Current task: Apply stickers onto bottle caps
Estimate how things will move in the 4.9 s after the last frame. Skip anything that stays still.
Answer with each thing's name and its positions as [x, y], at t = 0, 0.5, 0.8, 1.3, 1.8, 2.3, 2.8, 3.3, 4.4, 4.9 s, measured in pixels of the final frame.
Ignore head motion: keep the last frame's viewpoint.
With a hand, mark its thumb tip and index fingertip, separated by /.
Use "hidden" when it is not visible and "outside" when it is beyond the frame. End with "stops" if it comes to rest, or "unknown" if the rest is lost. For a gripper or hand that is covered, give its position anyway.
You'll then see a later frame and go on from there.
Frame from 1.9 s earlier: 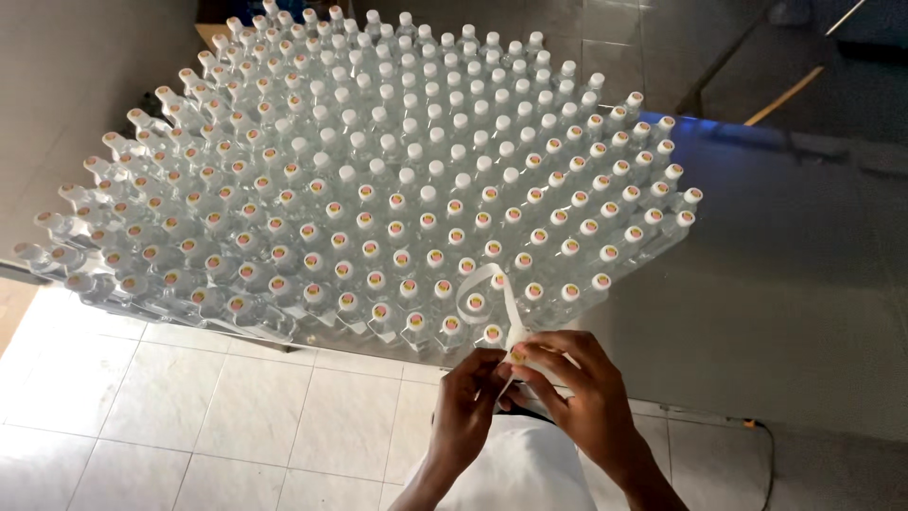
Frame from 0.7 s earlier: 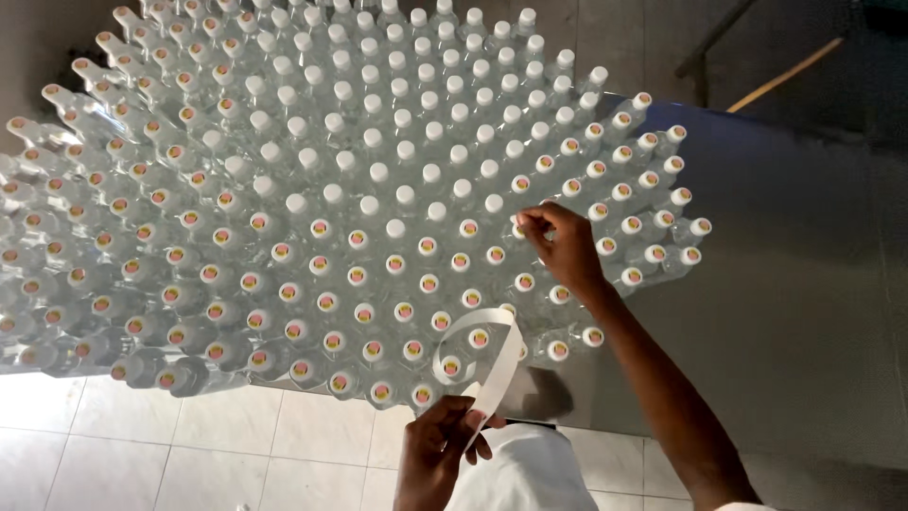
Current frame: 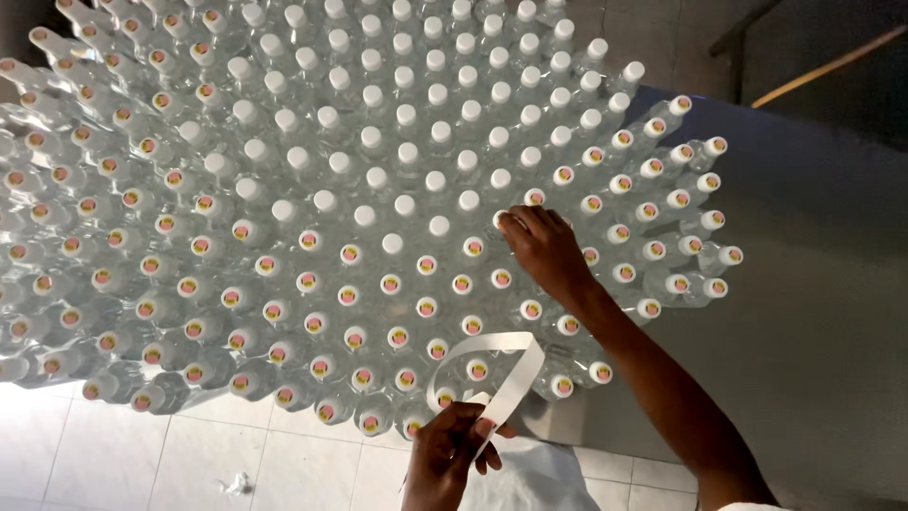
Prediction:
white sticker strip: [511, 386] [490, 394] [466, 465] outside outside [292, 510] [344, 487] [392, 444] [408, 389] [369, 375]
round pink and yellow sticker: [504, 220] [514, 223] [583, 231] hidden hidden hidden hidden hidden hidden hidden
round pink and yellow sticker: hidden hidden hidden hidden hidden outside [344, 501] [389, 437] [390, 247] [387, 249]
left hand: [486, 421]/[497, 423] [474, 421]/[477, 420] unknown
right hand: [508, 227]/[503, 222] [493, 246]/[491, 213] [462, 444]/[443, 407] outside outside outside outside/[354, 497] [395, 439]/[394, 436] [399, 250]/[396, 245] [401, 281]/[388, 251]

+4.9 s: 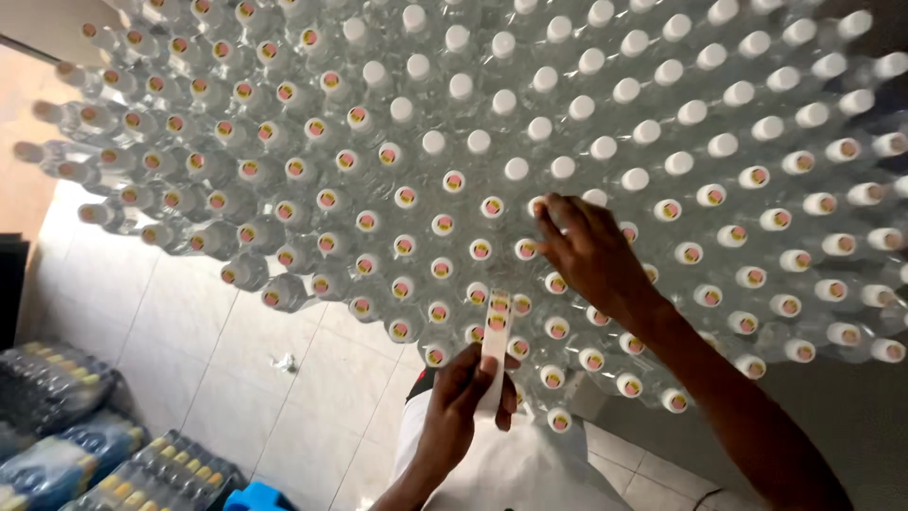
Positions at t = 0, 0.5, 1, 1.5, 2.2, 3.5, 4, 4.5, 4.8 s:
white sticker strip: [495, 334] [521, 338] [515, 368] [468, 424] [448, 432] [498, 365] [462, 384] [436, 448] [410, 454]
round pink and yellow sticker: hidden hidden [513, 384] [486, 448] [463, 454] [596, 197] [586, 203] stops
left hand: [492, 360]/[514, 372] [509, 383]/[529, 389] [495, 394]/[484, 417] [482, 444]/[487, 445] [451, 454]/[450, 459] [477, 391]/[496, 411] [441, 415]/[453, 429] [408, 483]/[406, 497] [394, 475]/[394, 488]
right hand: [539, 243]/[537, 209] [523, 340]/[530, 319] [521, 399]/[533, 382] [491, 458]/[492, 443] [475, 457]/[467, 447] [594, 210]/[593, 197] [504, 374]/[505, 318] [434, 450]/[458, 396] [414, 495]/[414, 494]

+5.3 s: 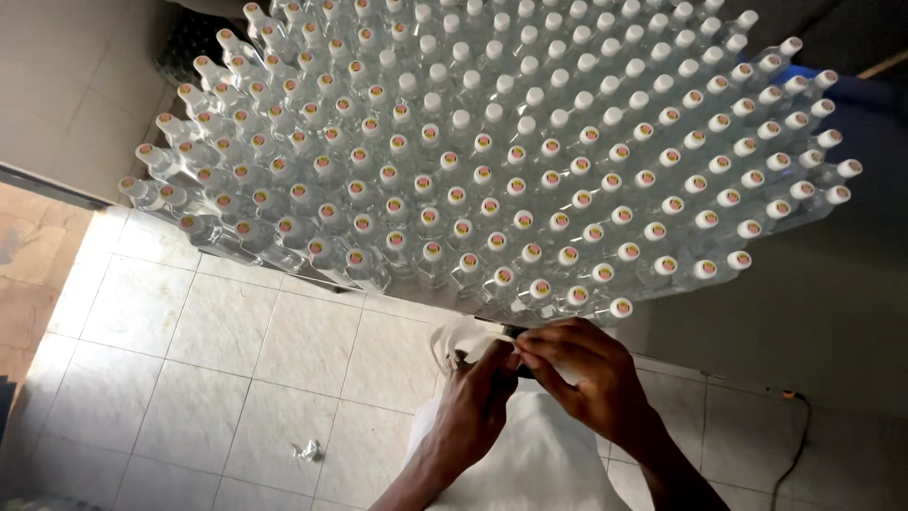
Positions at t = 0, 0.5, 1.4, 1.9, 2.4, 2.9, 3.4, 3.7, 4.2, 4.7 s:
white sticker strip: [497, 338] [534, 307] [547, 270] [555, 255] [545, 273] [535, 315] [523, 336] [532, 337] [579, 298] [656, 277]
round pink and yellow sticker: [516, 342] [570, 282] [611, 122] [614, 114] [591, 136] [591, 136] [591, 136] [591, 136] hidden hidden
round pink and yellow sticker: hidden hidden hidden hidden hidden hidden [536, 341] [550, 342] [597, 296] [662, 264]
left hand: [514, 361]/[515, 373] [515, 344]/[523, 354] [543, 288]/[559, 305] [547, 279]/[566, 294] [536, 305]/[543, 327] [523, 344]/[534, 361] [527, 357]/[537, 358] [545, 355]/[552, 361] [575, 326]/[578, 322] [650, 286]/[650, 297]
right hand: [526, 355]/[520, 346] [579, 281]/[569, 283] [617, 122]/[614, 123] [617, 140]/[615, 110] [557, 273]/[551, 222] [535, 327]/[547, 271] [540, 356]/[538, 333] [560, 354]/[549, 337] [606, 309]/[592, 297] [668, 264]/[652, 267]

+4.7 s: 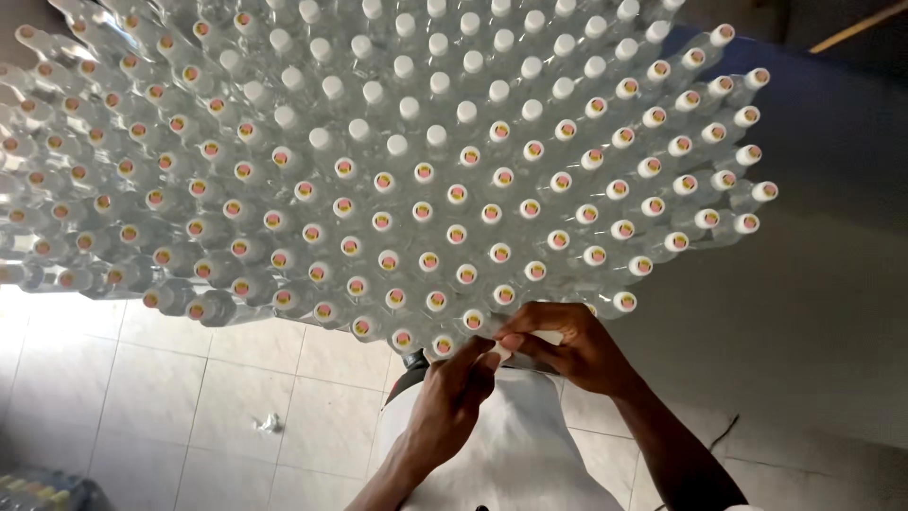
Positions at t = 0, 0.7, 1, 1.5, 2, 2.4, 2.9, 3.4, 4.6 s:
white sticker strip: [499, 349] [468, 322] [457, 319] [458, 316] [419, 349] [410, 395] [372, 410] [280, 416] [306, 414]
round pink and yellow sticker: [502, 339] [544, 93] [530, 107] [531, 104] hidden hidden hidden hidden hidden
left hand: [493, 359]/[499, 365] [465, 356]/[479, 363] [455, 347]/[475, 348] [453, 349]/[468, 352] [412, 383]/[417, 399] [394, 428]/[409, 439] [347, 437]/[370, 444] [251, 448]/[304, 428] [289, 442]/[317, 451]
right hand: [505, 342]/[493, 341] [544, 99]/[544, 95] [535, 107]/[533, 106] [529, 140]/[530, 99] [451, 351]/[457, 339] [422, 399]/[440, 383] [385, 419]/[405, 387] [420, 362]/[425, 341] [294, 424]/[305, 362]

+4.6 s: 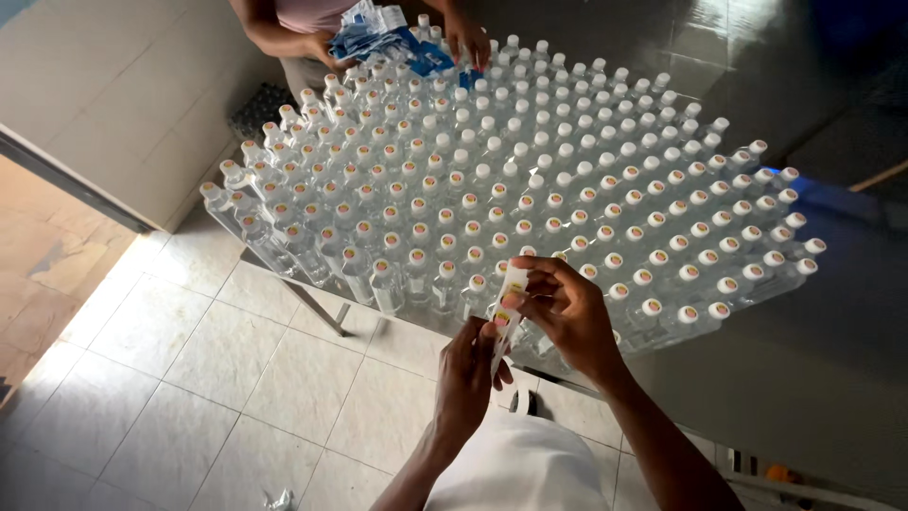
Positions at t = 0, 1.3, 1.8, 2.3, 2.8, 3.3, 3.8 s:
white sticker strip: [508, 305] [507, 335] [517, 328] [525, 328] [529, 330] [527, 329] [521, 343]
left hand: [491, 326]/[499, 352] [501, 349]/[499, 382] [506, 355]/[508, 379] [510, 352]/[506, 374] [521, 355]/[502, 377] [508, 357]/[512, 379] [517, 363]/[532, 384]
right hand: [507, 301]/[513, 265] [512, 335]/[516, 309] [533, 330]/[523, 320] [531, 350]/[537, 340] [538, 336]/[544, 333] [536, 334]/[546, 282] [526, 340]/[526, 311]

